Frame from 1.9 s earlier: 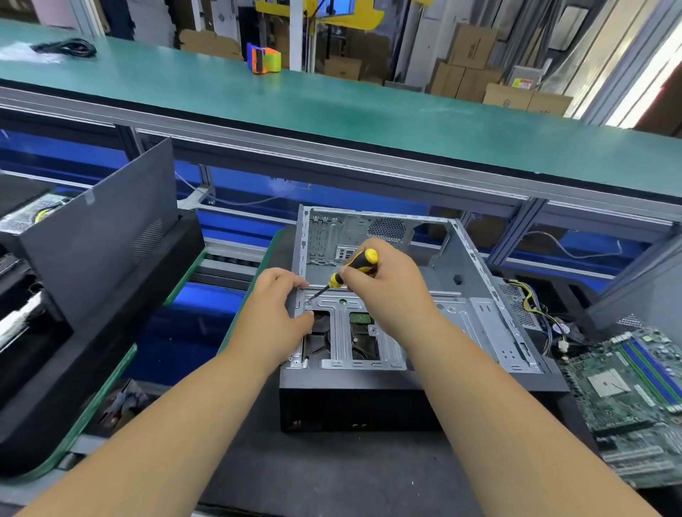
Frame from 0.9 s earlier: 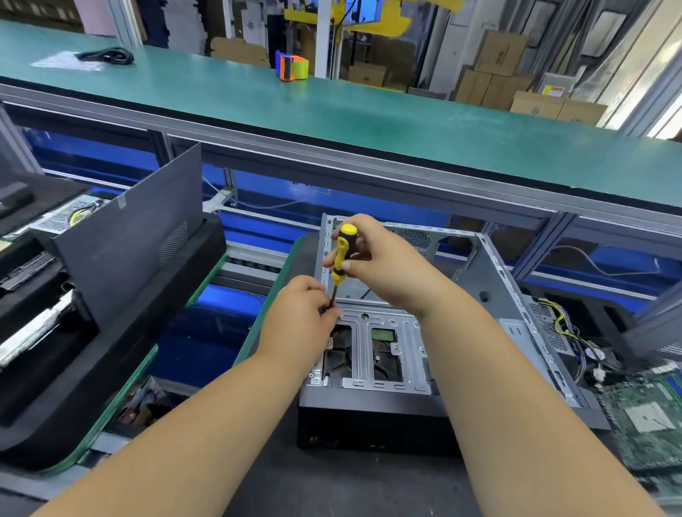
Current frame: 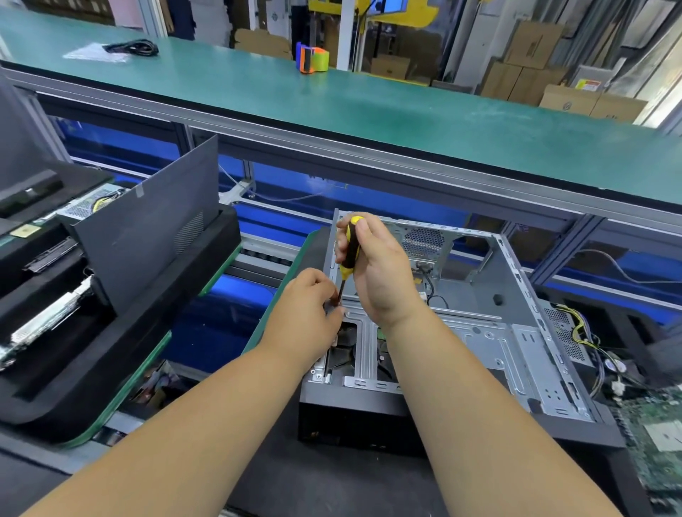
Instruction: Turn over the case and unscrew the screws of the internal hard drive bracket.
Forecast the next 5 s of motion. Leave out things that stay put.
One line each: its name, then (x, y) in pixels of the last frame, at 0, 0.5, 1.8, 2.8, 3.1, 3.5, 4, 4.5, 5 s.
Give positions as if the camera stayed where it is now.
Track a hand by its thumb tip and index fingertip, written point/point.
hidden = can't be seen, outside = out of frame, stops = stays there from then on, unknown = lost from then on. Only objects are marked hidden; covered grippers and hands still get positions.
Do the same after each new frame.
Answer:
right hand: (357, 224)/(336, 227) (349, 213)/(334, 225) (345, 218)/(334, 231) (352, 215)/(324, 223) (357, 217)/(349, 225) (354, 220)/(332, 227) (345, 218)/(340, 229) (362, 215)/(332, 230) (363, 214)/(332, 229)

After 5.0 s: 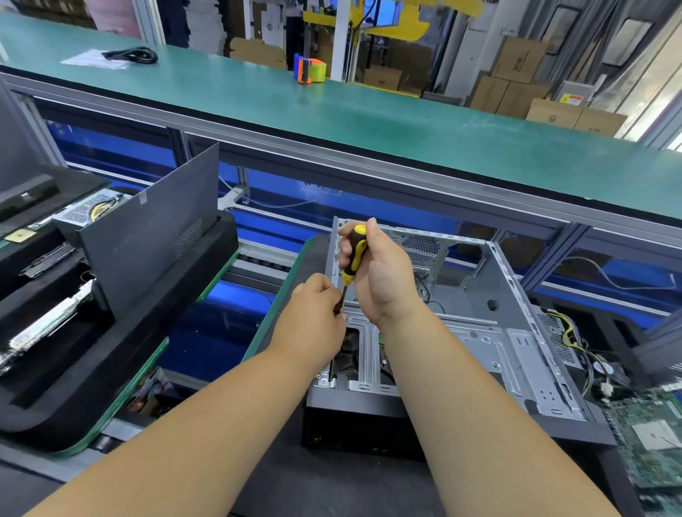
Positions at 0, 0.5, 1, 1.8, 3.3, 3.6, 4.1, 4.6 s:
right hand: (367, 222)/(338, 236) (355, 224)/(335, 237) (358, 223)/(342, 235) (369, 222)/(337, 241) (359, 218)/(347, 234) (378, 216)/(348, 238) (357, 223)/(326, 248) (353, 226)/(347, 240)

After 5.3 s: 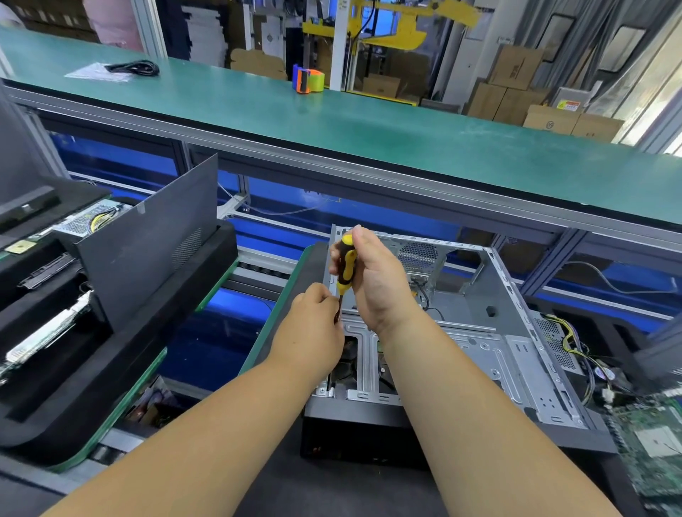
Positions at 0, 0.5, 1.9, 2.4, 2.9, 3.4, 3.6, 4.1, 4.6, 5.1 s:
yellow and black screwdriver: (344, 277) (345, 277) (366, 284) (365, 281) (365, 282) (354, 282) stops
left hand: (341, 315)/(337, 310) (341, 315)/(337, 305) (343, 340)/(336, 312) (345, 333)/(341, 305) (341, 334)/(343, 309) (343, 332)/(341, 309) (345, 328)/(341, 308) stops
right hand: (354, 231)/(338, 247) (346, 237)/(343, 256) (380, 250)/(371, 257) (360, 263)/(373, 251) (358, 272)/(366, 256) (334, 271)/(351, 270) (337, 269)/(347, 247) (341, 271)/(342, 246) (348, 264)/(349, 241) (359, 276)/(336, 254)

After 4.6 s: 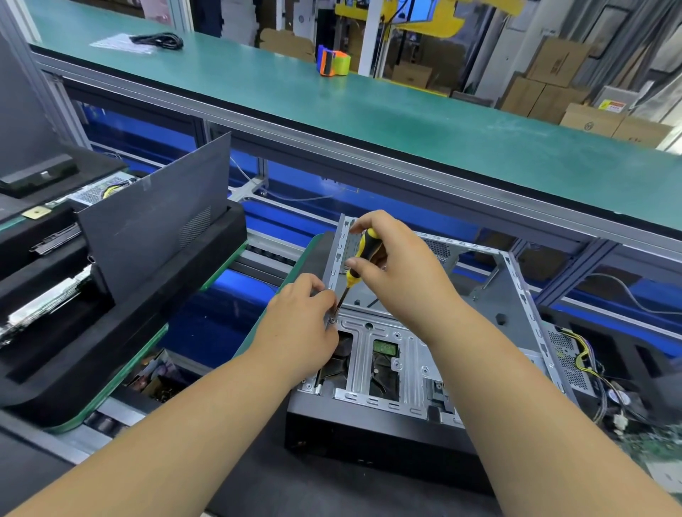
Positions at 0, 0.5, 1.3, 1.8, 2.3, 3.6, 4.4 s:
yellow and black screwdriver: (355, 271) (352, 275) (353, 277) (356, 275) (383, 274) (427, 300) (580, 373)
left hand: (336, 321)/(336, 304) (338, 319)/(335, 301) (341, 329)/(333, 310) (344, 330)/(336, 307) (340, 310)/(337, 300) (356, 303)/(353, 303) (468, 342)/(480, 342)
right hand: (347, 257)/(351, 232) (359, 270)/(335, 245) (343, 258)/(353, 248) (348, 259)/(354, 246) (384, 261)/(388, 244) (427, 283)/(441, 266) (589, 378)/(576, 371)

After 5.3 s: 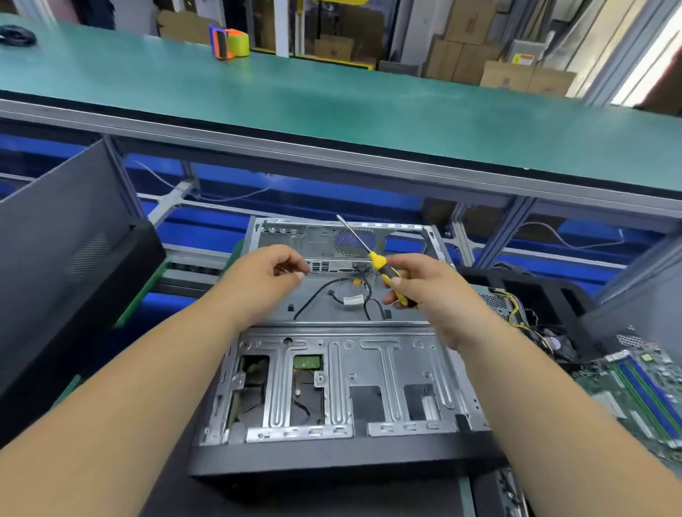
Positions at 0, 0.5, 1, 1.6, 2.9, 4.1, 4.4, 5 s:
yellow and black screwdriver: (377, 261) (388, 258) (370, 290) (375, 282) (486, 265) (451, 338) (320, 338) (253, 365)
left hand: (302, 272)/(310, 270) (326, 288)/(328, 290) (337, 329)/(345, 328) (355, 344)/(361, 339) (443, 277)/(436, 282) (330, 359)/(337, 361) (197, 400)/(215, 388) (218, 401)/(222, 370)
right hand: (393, 279)/(379, 264) (373, 274)/(385, 275) (370, 303)/(378, 306) (375, 293)/(381, 298) (446, 285)/(453, 282) (457, 360)/(455, 339) (332, 346)/(338, 339) (252, 352)/(264, 346)

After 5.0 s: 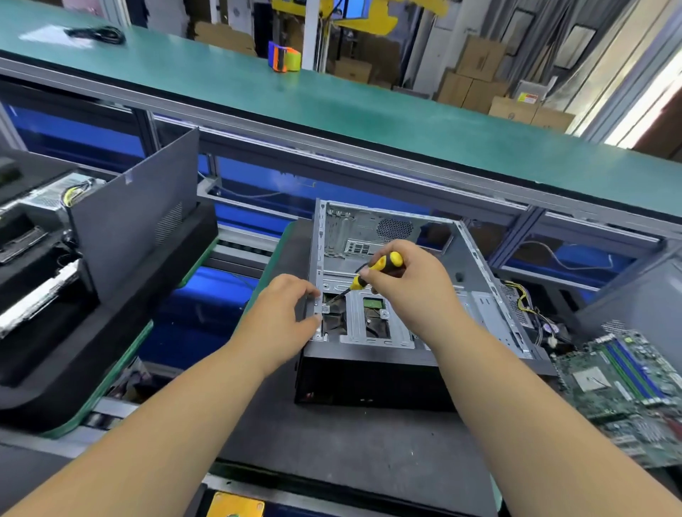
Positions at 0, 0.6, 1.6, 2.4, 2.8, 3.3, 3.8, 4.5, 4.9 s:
yellow and black screwdriver: (362, 278) (351, 278) (339, 259) (342, 257) (339, 260) stops
left hand: (317, 316)/(321, 293) (317, 314)/(325, 290) (334, 294)/(331, 296) stops
right hand: (361, 270)/(372, 266) (345, 273)/(350, 269) (326, 238)/(335, 236) (330, 234)/(344, 233) (322, 231)/(345, 243) (334, 235)/(349, 244) (348, 241)/(346, 237) (344, 242)/(344, 240) (332, 238)/(334, 231)

